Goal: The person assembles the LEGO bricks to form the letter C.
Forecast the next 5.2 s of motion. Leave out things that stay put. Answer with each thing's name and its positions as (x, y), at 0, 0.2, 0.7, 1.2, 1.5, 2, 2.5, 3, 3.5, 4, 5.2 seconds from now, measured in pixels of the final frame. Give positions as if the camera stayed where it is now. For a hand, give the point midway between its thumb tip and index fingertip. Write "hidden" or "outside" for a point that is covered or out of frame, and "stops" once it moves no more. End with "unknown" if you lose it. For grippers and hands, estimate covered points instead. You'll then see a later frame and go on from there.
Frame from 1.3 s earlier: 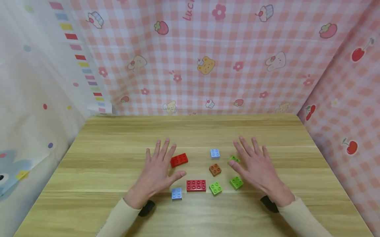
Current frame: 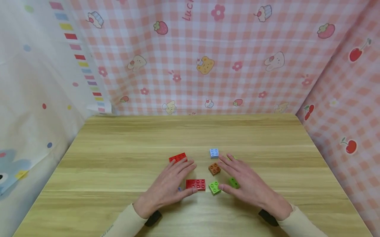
dark red 2x4 brick: (195, 185) (195, 185) (195, 185) (196, 185) (196, 185) (200, 189) stops
left hand: (195, 175) (196, 176) (196, 179) (193, 181) (193, 182) (197, 186) (198, 188) (198, 188) (198, 188) (198, 188) (182, 190)
right hand: (215, 171) (214, 176) (212, 183) (211, 185) (212, 186) (216, 182) (215, 180) (211, 183) (209, 186) stops

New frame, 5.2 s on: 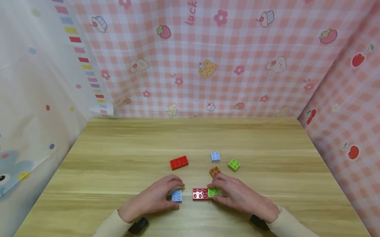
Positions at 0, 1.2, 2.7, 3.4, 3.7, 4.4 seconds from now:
light blue 2x2 brick: (176, 196) (184, 189) (193, 193) (192, 191) (192, 191) (197, 191)
left hand: (183, 193) (187, 186) (195, 190) (195, 189) (192, 190) (196, 189)
right hand: (208, 190) (208, 191) (209, 191) (218, 182) (227, 181) (233, 183)

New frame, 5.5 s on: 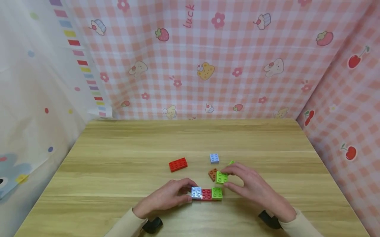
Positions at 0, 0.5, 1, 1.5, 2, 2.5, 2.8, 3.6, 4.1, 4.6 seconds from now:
lime green 2x2 brick: (221, 178) (211, 181) (203, 185) (200, 187) (197, 189) (196, 190) stops
left hand: (194, 190) (195, 190) (195, 190) (194, 190) (194, 190) (194, 190) (195, 191) (196, 191) (180, 174) (176, 161)
right hand: (220, 176) (209, 179) (202, 183) (197, 186) (195, 188) (194, 189) (195, 190) (198, 189) stops

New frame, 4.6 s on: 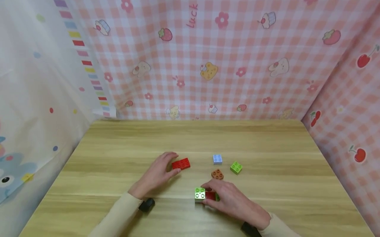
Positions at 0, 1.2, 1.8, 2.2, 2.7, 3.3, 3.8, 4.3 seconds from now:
brown 2x2 brick: (217, 174) (217, 174) (218, 178) (217, 174) (212, 179) (204, 188) stops
left hand: (179, 161) (189, 172) (199, 191) (200, 191) stops
right hand: (201, 192) (214, 174) (215, 175) (214, 174) (210, 178) (202, 187) (202, 188) (202, 191)

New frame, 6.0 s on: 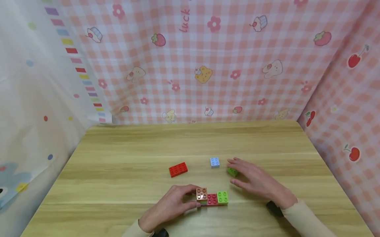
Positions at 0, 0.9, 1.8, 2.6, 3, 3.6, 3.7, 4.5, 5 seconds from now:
lime green 2x2 brick: (233, 171) (230, 173) (223, 180) (212, 185) (206, 188) (201, 192) stops
right hand: (227, 170) (226, 170) (219, 178) (209, 182) (203, 185) (198, 190) stops

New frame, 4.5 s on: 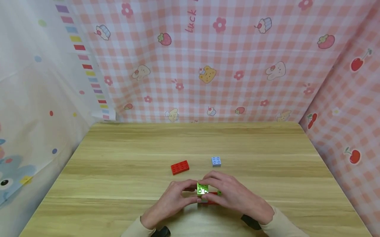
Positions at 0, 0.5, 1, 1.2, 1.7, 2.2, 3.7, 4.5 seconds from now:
bright red 2x4 brick: (180, 167) (180, 167) (180, 167) (180, 167) (180, 167) (180, 167) (179, 168) (189, 161)
right hand: (198, 188) (199, 189) (199, 189) (199, 188) (201, 188) (208, 173) (176, 167) (186, 159)

